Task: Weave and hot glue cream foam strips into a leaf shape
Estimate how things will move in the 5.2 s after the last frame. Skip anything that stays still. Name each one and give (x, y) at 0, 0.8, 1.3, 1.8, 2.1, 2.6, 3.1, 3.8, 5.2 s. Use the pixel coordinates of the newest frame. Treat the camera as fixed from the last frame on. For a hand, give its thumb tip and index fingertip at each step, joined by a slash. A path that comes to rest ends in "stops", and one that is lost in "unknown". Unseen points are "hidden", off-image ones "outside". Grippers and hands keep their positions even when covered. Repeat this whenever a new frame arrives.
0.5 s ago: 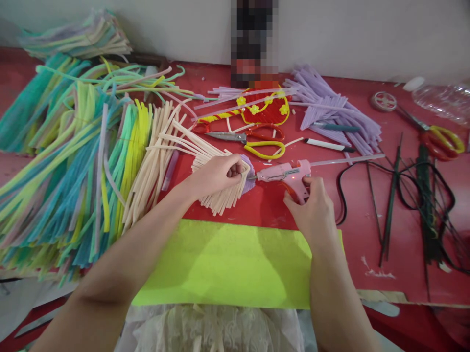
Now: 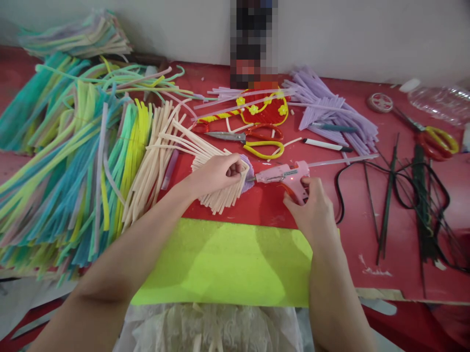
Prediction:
pink hot glue gun: (292, 176) (291, 177) (291, 178) (290, 179) (289, 180) (288, 181) (354, 172) (335, 172) (335, 172)
left hand: (236, 177)/(239, 174) (236, 177)/(239, 175) (236, 176)/(238, 174) (236, 177)/(238, 174) (235, 177)/(238, 174) (236, 177)/(238, 174) (241, 174)/(242, 174) (235, 178)/(242, 173) (240, 172)/(247, 168)
right hand: (286, 195)/(296, 185) (286, 196)/(295, 188) (287, 197)/(295, 189) (286, 199)/(295, 192) (286, 199)/(294, 191) (284, 202)/(296, 192) (329, 180)/(354, 185) (252, 189)/(247, 189) (242, 195)/(239, 194)

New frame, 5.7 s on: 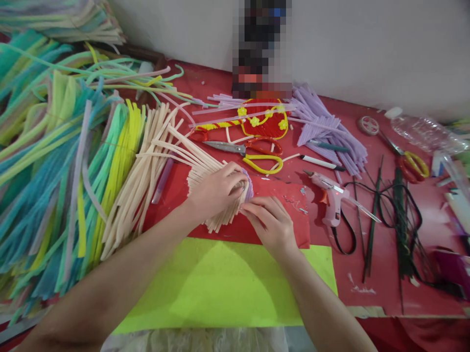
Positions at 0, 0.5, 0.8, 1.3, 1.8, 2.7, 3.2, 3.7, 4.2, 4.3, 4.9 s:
left hand: (240, 186)/(248, 183) (240, 186)/(247, 183) (237, 187)/(247, 185) (238, 188)/(245, 187) (242, 187)/(240, 190) (243, 187)/(243, 187) stops
right hand: (246, 211)/(239, 209) (241, 209)/(238, 204) (246, 206)/(239, 199) (249, 201)/(241, 197) (253, 206)/(244, 203) (260, 210)/(253, 212) (266, 210)/(258, 210) (252, 212)/(244, 214) (249, 217)/(239, 215) stops

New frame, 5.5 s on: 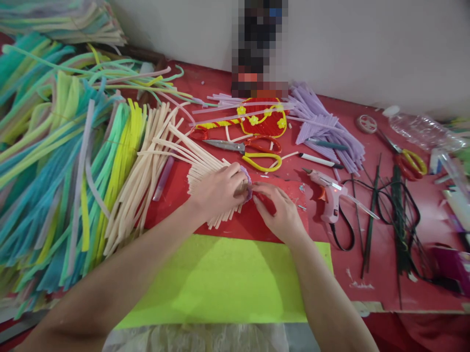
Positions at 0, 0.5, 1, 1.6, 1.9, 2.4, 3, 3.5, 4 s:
left hand: (244, 189)/(243, 182) (243, 193)/(244, 183) (238, 202)/(246, 185) (237, 205)/(247, 186) (237, 206)/(246, 185) (237, 209)/(246, 186) (234, 211)/(248, 186) (238, 189)/(247, 174) (234, 185)/(242, 184)
right hand: (257, 200)/(251, 191) (255, 201)/(250, 193) (255, 202)/(249, 194) (250, 203)/(248, 197) stops

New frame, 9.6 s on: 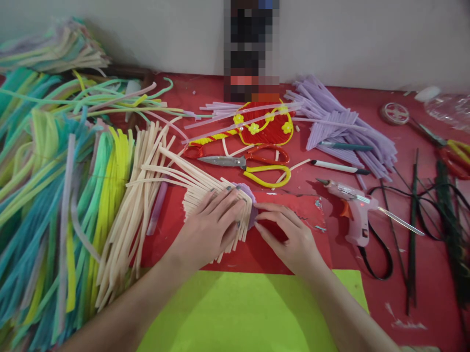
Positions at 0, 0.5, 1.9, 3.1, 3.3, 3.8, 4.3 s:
right hand: (262, 224)/(257, 221) (262, 224)/(256, 221) (263, 223)/(257, 221) (263, 225)/(257, 219) (254, 230)/(254, 219) (256, 228)/(253, 223) (250, 236)/(250, 223)

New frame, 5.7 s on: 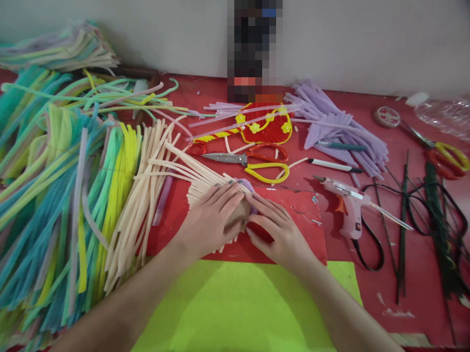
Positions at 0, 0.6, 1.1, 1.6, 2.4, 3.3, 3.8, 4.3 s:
woven cream strip leaf with purple backing: (221, 206) (221, 206) (221, 206) (220, 209) (223, 226) (234, 182) (241, 187) (235, 184)
left hand: (241, 219)/(243, 193) (239, 219)/(248, 199) (236, 215)/(246, 199) (235, 229)/(237, 205) (224, 227)/(230, 204) (216, 213)/(213, 195) (210, 209)/(211, 192) (210, 216)/(206, 194)
right hand: (253, 227)/(246, 225) (259, 219)/(255, 213) (266, 214)/(263, 214) (277, 210)/(271, 207) (244, 223)/(248, 215) (259, 219)/(268, 205) (254, 219)/(257, 196) (256, 225)/(252, 209)

